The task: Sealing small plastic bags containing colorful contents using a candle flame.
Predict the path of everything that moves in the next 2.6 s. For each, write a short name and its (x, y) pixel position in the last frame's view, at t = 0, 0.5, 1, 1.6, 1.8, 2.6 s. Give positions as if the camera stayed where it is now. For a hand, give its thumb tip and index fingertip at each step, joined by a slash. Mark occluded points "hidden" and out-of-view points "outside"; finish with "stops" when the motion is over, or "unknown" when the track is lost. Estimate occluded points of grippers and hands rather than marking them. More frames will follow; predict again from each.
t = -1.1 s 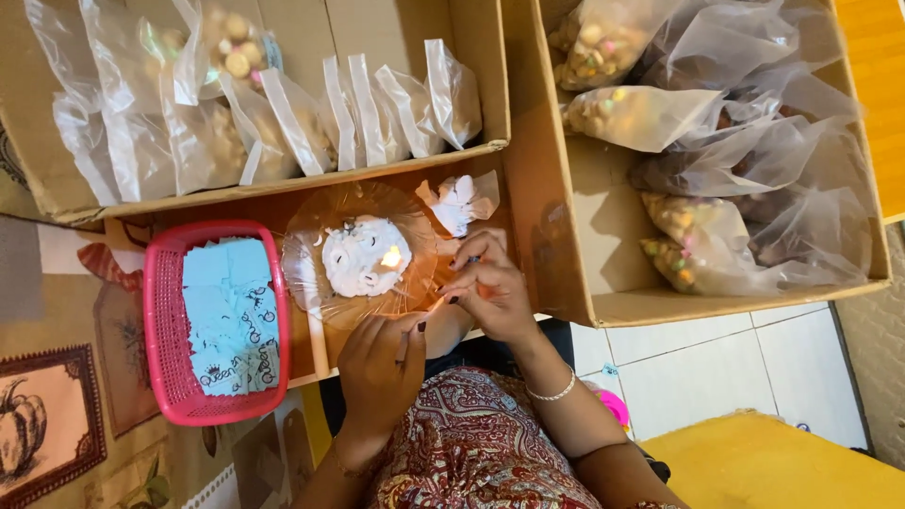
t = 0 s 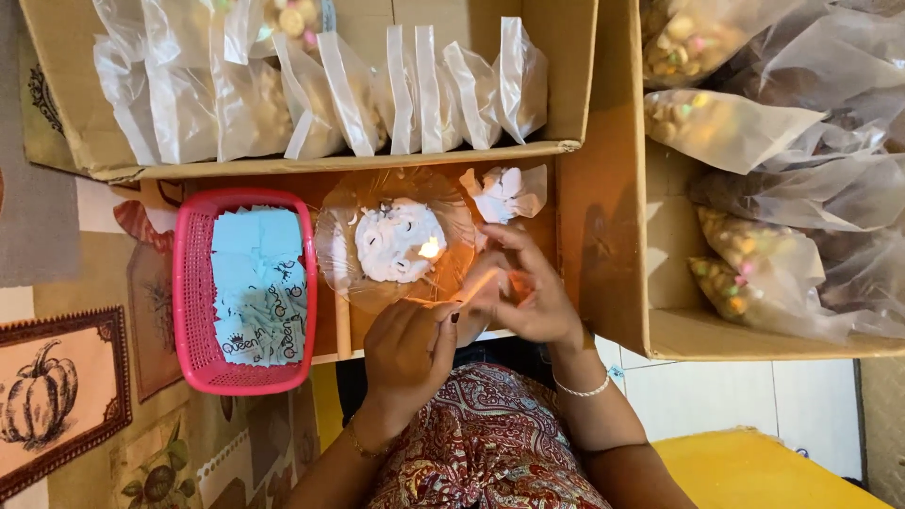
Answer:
small clear plastic snack bag with blue label: (471, 314) (471, 308) (469, 306) (472, 312) (470, 307) (461, 297)
left hand: (453, 311)/(456, 308) (449, 310)/(454, 308) (446, 312)/(453, 306) (435, 292)/(442, 298) (431, 285)/(433, 287) (410, 285)/(418, 294)
right hand: (464, 312)/(474, 237) (482, 282)/(487, 242) (482, 280)/(495, 226) (476, 268)/(472, 261) (470, 257)/(463, 256) (460, 239)/(453, 246)

